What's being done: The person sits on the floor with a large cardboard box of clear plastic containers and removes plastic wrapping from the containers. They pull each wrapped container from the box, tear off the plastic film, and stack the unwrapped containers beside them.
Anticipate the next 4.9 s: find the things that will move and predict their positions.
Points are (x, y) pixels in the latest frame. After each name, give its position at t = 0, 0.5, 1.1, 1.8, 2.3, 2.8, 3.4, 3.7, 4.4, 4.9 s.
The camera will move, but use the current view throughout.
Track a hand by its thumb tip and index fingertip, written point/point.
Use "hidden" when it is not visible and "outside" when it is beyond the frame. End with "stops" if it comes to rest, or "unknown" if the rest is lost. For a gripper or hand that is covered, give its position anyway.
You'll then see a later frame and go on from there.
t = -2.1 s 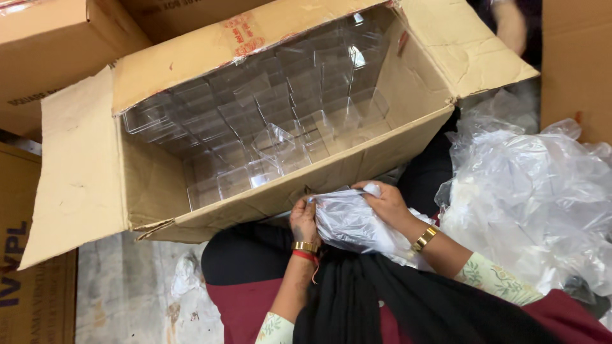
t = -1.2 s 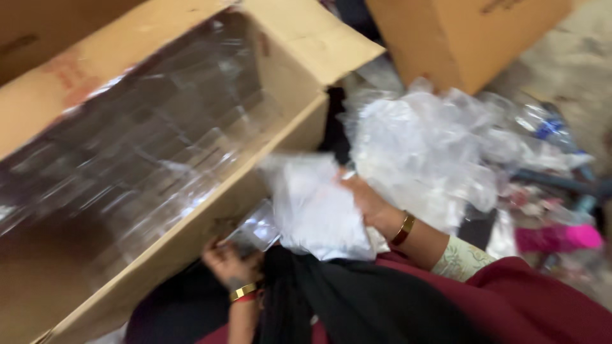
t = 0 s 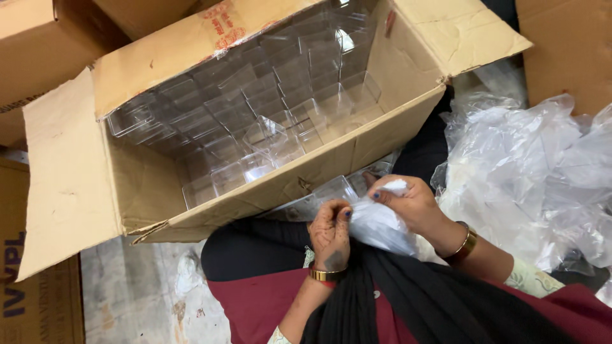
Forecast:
bundle of thin plastic bags: (382, 225) (393, 238) (365, 210) (372, 217) (392, 225) (417, 220) (456, 212) (378, 212) (382, 211) (387, 222)
clear square plastic container: (335, 194) (335, 194) (331, 198) (345, 205) (357, 208) outside hidden hidden hidden hidden
left hand: (345, 208)/(346, 210) (302, 209)/(312, 211) (315, 191)/(315, 187) (324, 194)/(324, 186) (328, 191)/(329, 190) (327, 186)/(325, 184) (339, 181)/(350, 179) (339, 186)/(341, 175) (345, 184)/(346, 185) (319, 195)/(316, 194)
right hand: (372, 194)/(368, 194) (384, 218)/(378, 219) (341, 175)/(336, 169) (344, 179)/(342, 174) (380, 209)/(380, 191) (556, 188)/(579, 162) (455, 163)/(440, 162) (348, 173)/(348, 177) (356, 170)/(354, 170) (360, 196)/(356, 184)

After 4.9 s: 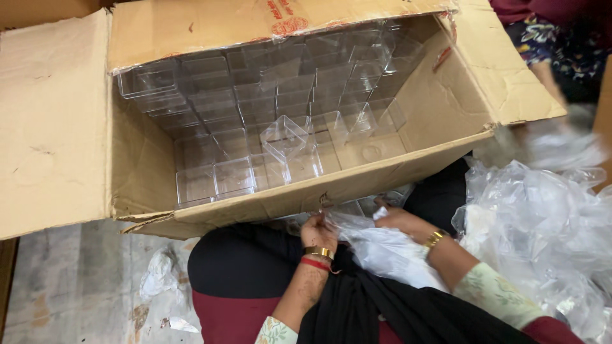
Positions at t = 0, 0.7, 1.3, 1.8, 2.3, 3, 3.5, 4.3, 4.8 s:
bundle of thin plastic bags: (390, 253) (372, 237) (390, 246) (396, 247) (397, 254) outside (506, 225) (377, 255) (379, 254)
clear square plastic container: (346, 210) (345, 219) (363, 224) (371, 229) (373, 236) outside hidden hidden hidden
clear square plastic container: (284, 139) (284, 139) (284, 139) (284, 139) (284, 139) (284, 139) (284, 139) (284, 139) (302, 139)
left hand: (321, 211)/(318, 209) (322, 207)/(317, 198) (342, 216)/(341, 209) (347, 215)/(356, 210) (347, 200)/(350, 195) (353, 201)/(353, 198) (347, 200)/(347, 194) (285, 166)/(271, 150) (302, 156)/(298, 159)
right hand: (369, 221)/(366, 207) (354, 191)/(352, 192) (385, 212)/(373, 203) (380, 210)/(374, 203) (376, 212)/(369, 213) (587, 228)/outside (572, 214)/(582, 199) (321, 260)/(320, 255) (316, 250)/(306, 229)

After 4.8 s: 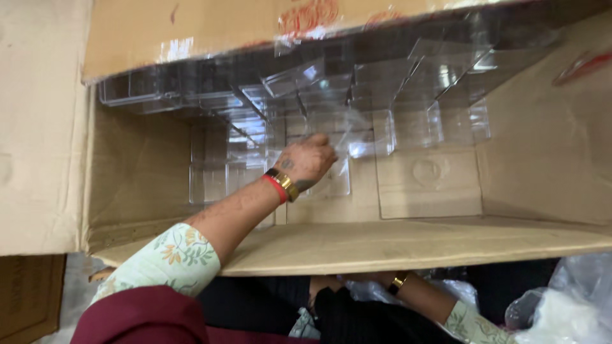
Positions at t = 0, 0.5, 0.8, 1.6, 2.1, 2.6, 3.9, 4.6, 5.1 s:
bundle of thin plastic bags: (402, 294) (392, 290) (396, 286) (413, 260) (429, 265) (443, 282) (460, 304) (455, 319) (448, 326)
clear square plastic container: (339, 132) (396, 193) hidden hidden hidden hidden hidden hidden hidden
clear square plastic container: hidden (251, 206) (260, 207) (343, 302) (360, 244) (377, 258) (378, 251) (394, 270) (384, 270)
left hand: (330, 162)/(327, 163) (265, 214)/(253, 193) (280, 226)/(272, 202) (337, 335)/(347, 273) (345, 265)/(356, 242) (377, 291)/(371, 247) (360, 255)/(366, 219) (384, 283)/(363, 233) (374, 276)/(358, 232)
right hand: (330, 268)/(325, 239) (348, 262)/(346, 253) (349, 263)/(346, 247) (358, 244)/(350, 235) (384, 235)/(370, 229) (406, 237)/(398, 237) (409, 281)/(397, 246) (406, 278)/(393, 261) (395, 283)/(387, 261)

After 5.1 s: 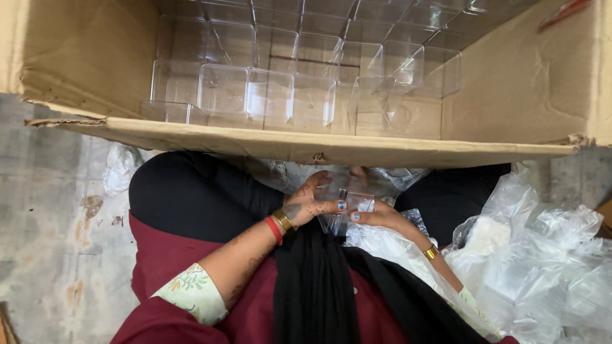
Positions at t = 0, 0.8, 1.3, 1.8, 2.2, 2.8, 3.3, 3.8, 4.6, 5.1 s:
bundle of thin plastic bags: (394, 253) (391, 254) (391, 254) (390, 255) (387, 252) (382, 244) (382, 236) (387, 241) (398, 233) (388, 232)
clear square plastic container: (346, 205) (345, 206) (344, 207) (342, 208) (340, 206) (323, 185) (323, 185) (345, 196) (354, 203) (347, 201)
left hand: (339, 206)/(325, 171) (337, 206)/(323, 171) (338, 207)/(326, 175) (337, 209)/(323, 175) (335, 208)/(321, 172) (330, 202)/(331, 157) (333, 215)/(334, 160) (352, 215)/(354, 164) (345, 204)/(332, 184) (327, 186)/(325, 174)
right hand: (355, 216)/(348, 201) (353, 216)/(346, 203) (352, 215)/(347, 201) (349, 218)/(347, 203) (345, 217)/(336, 203) (347, 207)/(340, 187) (357, 197)/(350, 184) (352, 208)/(351, 201) (381, 190)/(376, 182) (374, 198)/(373, 180)

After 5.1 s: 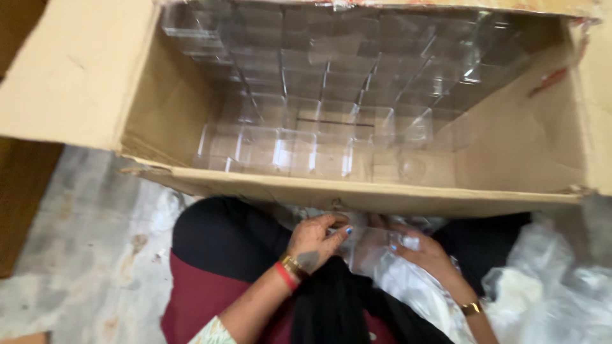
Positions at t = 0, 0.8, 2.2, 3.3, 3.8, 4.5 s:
bundle of thin plastic bags: (411, 285) (405, 309) (403, 325) (372, 315) outside outside
clear square plastic container: (368, 250) (362, 268) (359, 270) (351, 258) (379, 263) (379, 263)
clear square plastic container: (295, 153) (293, 160) (335, 162) (313, 259) (335, 242) (335, 242)
left hand: (346, 232)/(345, 221) (283, 160)/(283, 145) (338, 166)/(312, 149) (311, 253)/(312, 230) (307, 249)/(305, 229) (390, 303)/(413, 285)
right hand: (395, 247)/(393, 229) (387, 274)/(384, 249) (379, 275)/(376, 261) (361, 259)/(353, 239) (441, 331)/(436, 327) outside

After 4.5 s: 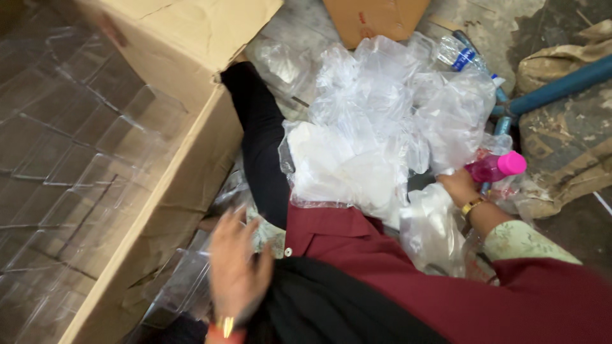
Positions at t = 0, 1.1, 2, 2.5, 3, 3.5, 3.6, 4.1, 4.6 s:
bundle of thin plastic bags: (432, 229) (402, 182) (402, 182) (347, 181) (387, 147) (488, 70) (450, 82) (275, 181) (287, 186)
white packet of plastic bags: (339, 172) (316, 221) (333, 195) hidden hidden hidden hidden (294, 199) (294, 199)
heap of clear plastic wrapping: (392, 110) (357, 88) (344, 75) (313, 80) stops
left hand: (264, 250)/(254, 226) (295, 275)/(294, 271) (302, 252)/(301, 241) (211, 269)/(205, 257) (120, 299)/(115, 296) (107, 306)/(107, 296) (115, 301)/(119, 289) (224, 246)/(185, 228) (203, 236)/(208, 232)
right hand: (432, 172)/(443, 174) (331, 118)/(337, 112) (390, 108)/(402, 89) (318, 187)/(298, 158) (353, 133)/(356, 115) (483, 66)/(496, 45) (434, 78)/(440, 54) (185, 205)/(192, 198) (216, 213)/(217, 207)

